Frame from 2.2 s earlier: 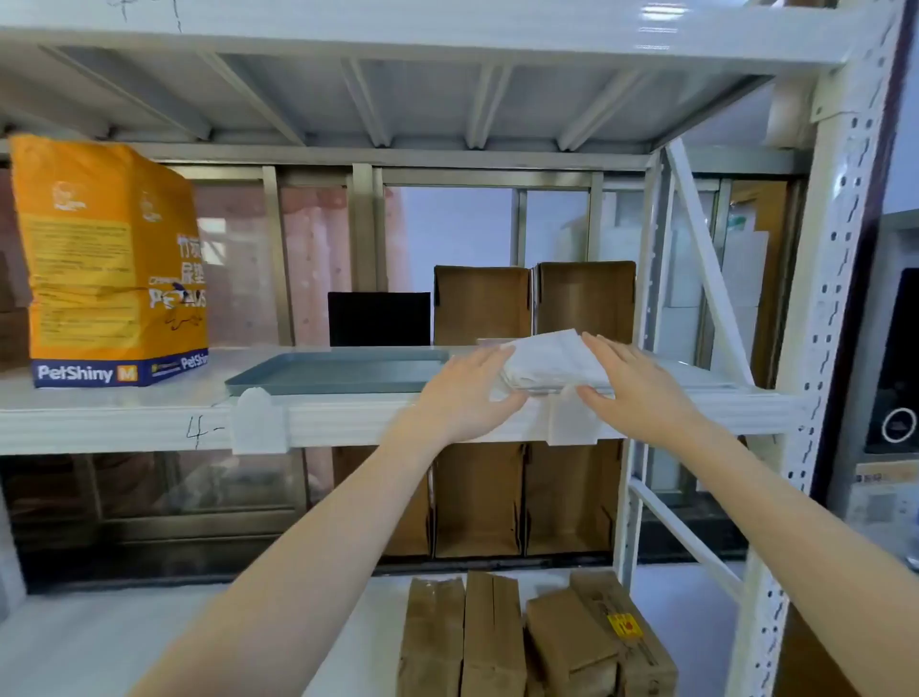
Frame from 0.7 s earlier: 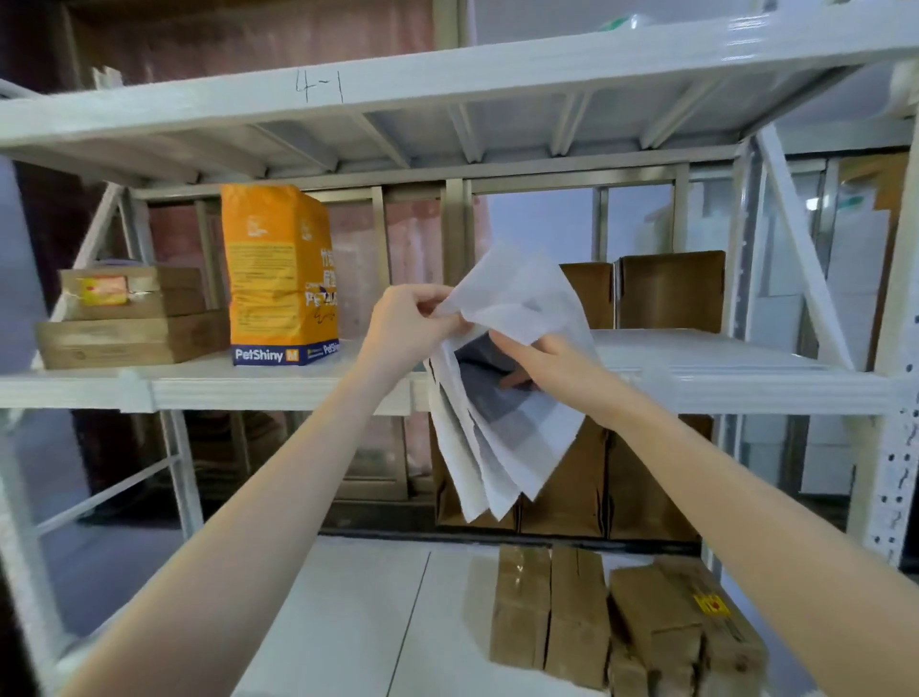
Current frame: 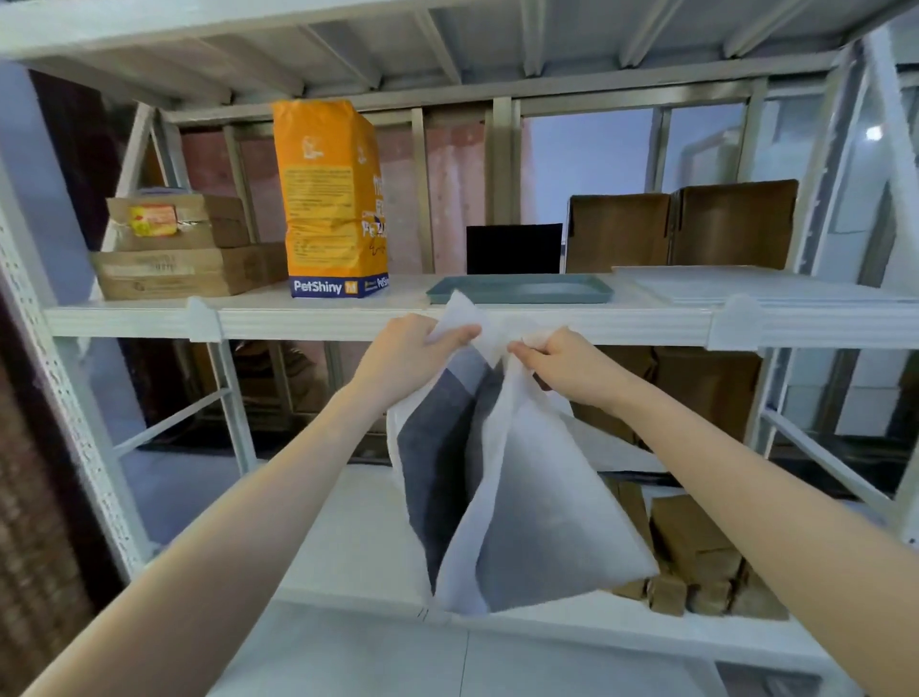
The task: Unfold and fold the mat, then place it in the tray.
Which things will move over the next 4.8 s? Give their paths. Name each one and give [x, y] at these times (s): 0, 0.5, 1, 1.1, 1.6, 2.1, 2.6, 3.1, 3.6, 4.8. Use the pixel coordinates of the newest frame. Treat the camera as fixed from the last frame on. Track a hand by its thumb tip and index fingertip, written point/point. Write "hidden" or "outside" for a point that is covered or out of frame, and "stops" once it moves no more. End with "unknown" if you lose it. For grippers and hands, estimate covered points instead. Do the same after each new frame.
grey and white pet mat: [503, 467] [514, 473] [546, 516] [539, 517] [503, 492] [537, 509] [501, 512] [527, 507] [485, 487] [543, 483]
left hand: [475, 327]/[434, 363] [484, 375]/[487, 350] [491, 363]/[497, 373] [472, 359]/[492, 365] [441, 338]/[464, 332] [521, 427]/[491, 429] [475, 337]/[483, 345] [454, 350]/[451, 335] [429, 332]/[422, 333] [527, 404]/[544, 371]
right hand: [507, 339]/[507, 375] [513, 373]/[542, 387] [528, 367]/[526, 389] [540, 359]/[552, 391] [535, 334]/[551, 369] [545, 311]/[563, 345] [559, 468]/[543, 418] [570, 410]/[583, 420] [575, 437]/[585, 436] [533, 378]/[522, 381]

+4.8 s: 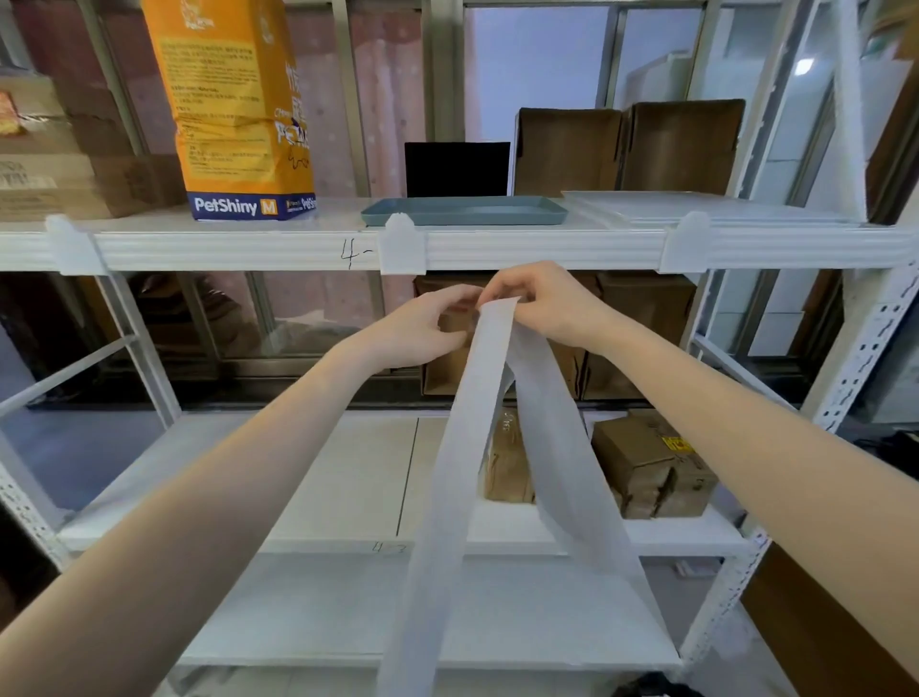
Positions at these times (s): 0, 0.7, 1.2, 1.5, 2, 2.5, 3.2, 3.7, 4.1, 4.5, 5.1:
grey and white pet mat: [495, 417] [454, 462] [518, 393] [527, 390] [449, 427] [451, 436] [432, 425] [458, 431] [474, 410] [466, 408] [499, 387]
left hand: [478, 335]/[495, 298] [475, 312]/[469, 307] [434, 375]/[411, 383] [432, 347]/[433, 340] [448, 323]/[468, 320] [448, 336]/[443, 338] [420, 304]/[445, 309] [415, 253]/[450, 263] [440, 300]/[428, 295] [406, 256]/[381, 293] [391, 274]/[387, 270]
right hand: [484, 305]/[472, 310] [489, 300]/[516, 308] [541, 235]/[548, 242] [560, 227]/[562, 203] [471, 337]/[474, 336] [475, 352]/[485, 349] [483, 320]/[471, 305] [467, 368]/[473, 350] [478, 349]/[482, 342] [493, 343]/[499, 344] [562, 303]/[555, 300]

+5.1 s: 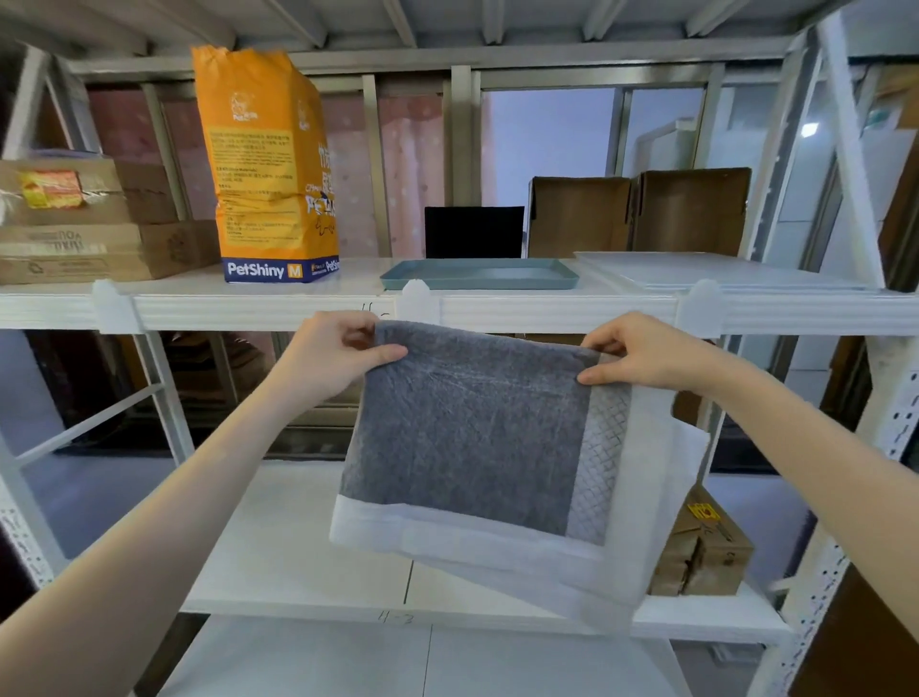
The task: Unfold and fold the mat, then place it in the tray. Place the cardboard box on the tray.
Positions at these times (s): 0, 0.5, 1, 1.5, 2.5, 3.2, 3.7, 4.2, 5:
grey and white pet mat: [510, 460] [559, 322] [548, 207] [488, 181] [479, 266] [504, 271] stops
left hand: [404, 345]/[401, 340] [449, 234]/[443, 232] [433, 113]/[437, 102] [410, 227]/[416, 220] [440, 275]/[450, 278] [476, 228]/[478, 201] [644, 335]/[643, 273] [661, 470]/[657, 409] [621, 521]/[615, 471]
right hand: [573, 374]/[566, 371] [615, 277]/[604, 281] [607, 135]/[611, 132] [547, 196]/[533, 192] [504, 268]/[493, 281] [561, 250]/[552, 228] [667, 326]/[656, 284] [684, 455]/[683, 402] [637, 523]/[661, 482]

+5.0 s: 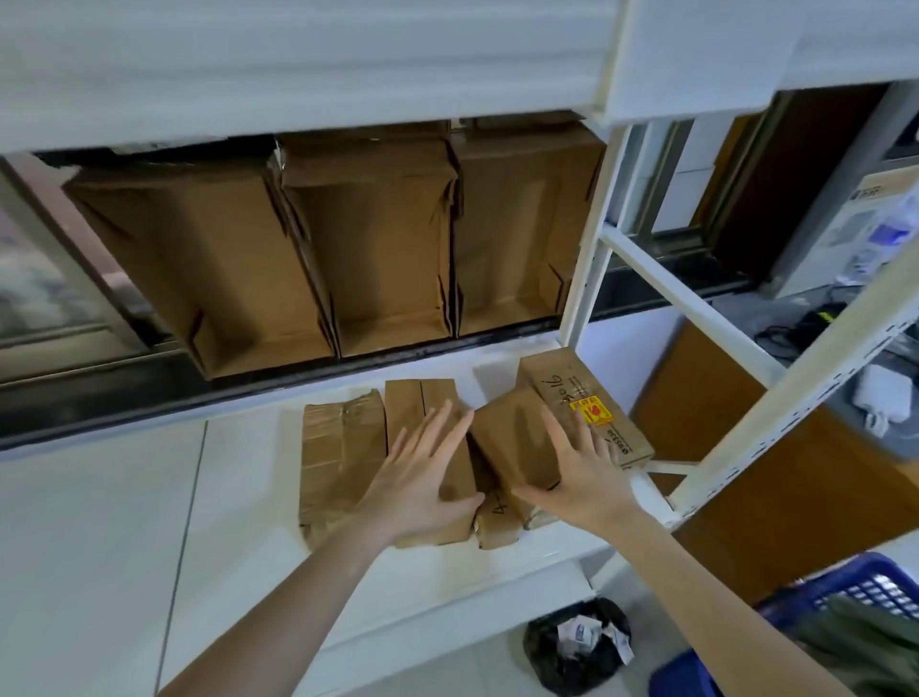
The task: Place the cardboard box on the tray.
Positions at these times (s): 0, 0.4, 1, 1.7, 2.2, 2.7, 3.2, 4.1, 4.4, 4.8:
small plain cardboard box: [520, 443] [515, 447] [483, 433] hidden hidden outside outside stops
left hand: [486, 492]/[471, 404] [479, 490]/[465, 402] [461, 516]/[427, 349] unknown
right hand: [511, 482]/[542, 399] [510, 482]/[543, 418] [481, 522]/[513, 378] unknown

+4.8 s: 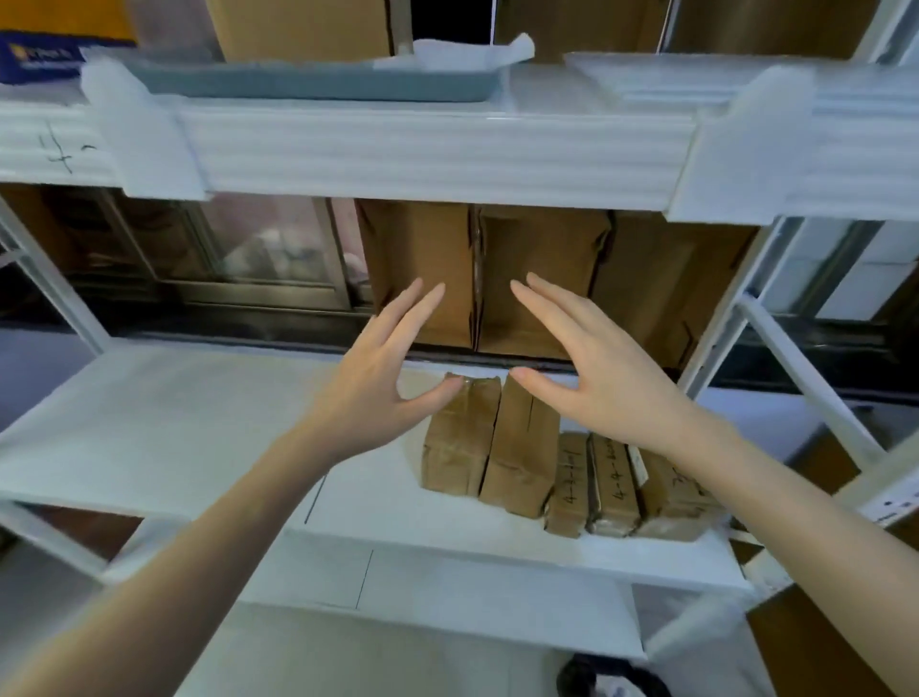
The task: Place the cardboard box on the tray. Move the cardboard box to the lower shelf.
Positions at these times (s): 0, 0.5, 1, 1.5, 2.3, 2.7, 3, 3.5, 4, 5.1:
pair of taped cardboard boxes: [491, 443] [491, 443] [492, 429] [490, 429] [436, 390] [322, 352] [207, 346] [91, 380] [92, 383] [113, 415]
left hand: [467, 376]/[445, 279] [482, 435]/[443, 377] [486, 437]/[454, 394] [487, 449]/[446, 400] [423, 413]/[375, 360] [295, 382]/[241, 323] [153, 376]/[96, 317] outside outside outside
right hand: [510, 366]/[511, 276] [520, 441]/[545, 386] [507, 447]/[544, 404] [498, 453]/[536, 409] [443, 418]/[482, 363] [316, 381]/[361, 315] [173, 375]/[231, 303] [22, 401]/[90, 332] [15, 388]/[82, 337] [18, 415]/[75, 378]

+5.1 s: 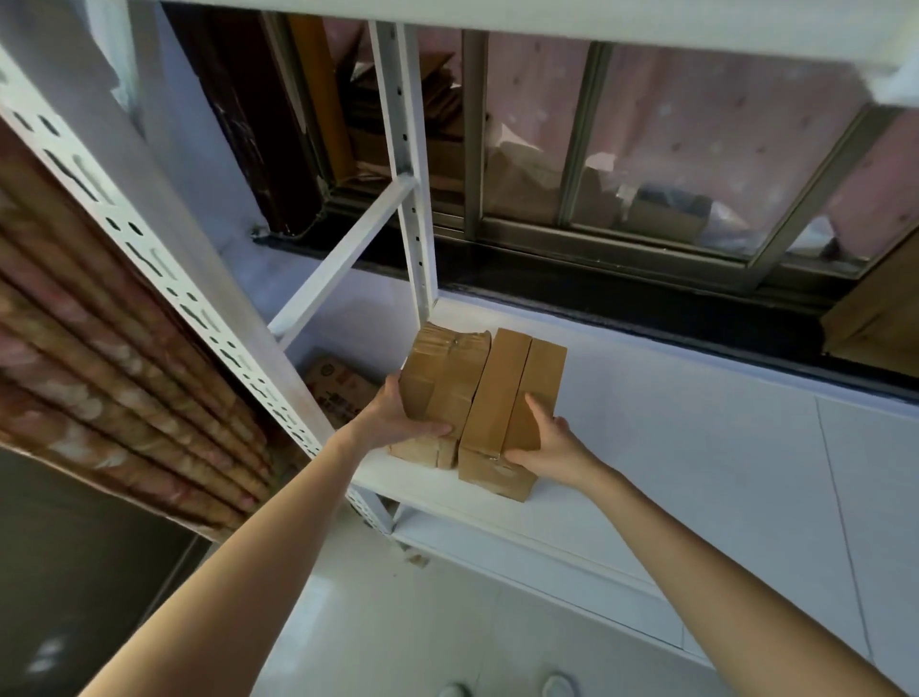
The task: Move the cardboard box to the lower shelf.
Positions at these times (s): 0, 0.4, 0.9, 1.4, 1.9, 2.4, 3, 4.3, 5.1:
pair of taped cardboard boxes: [477, 405] [476, 403] [463, 392] [463, 392] [463, 392] hidden hidden hidden hidden
left hand: [454, 431]/[408, 370] [470, 420]/[434, 331] [632, 402]/[613, 293] outside outside outside outside outside outside
right hand: [501, 449]/[530, 391] [515, 448]/[539, 378] [684, 441]/[726, 353] outside outside outside outside outside outside

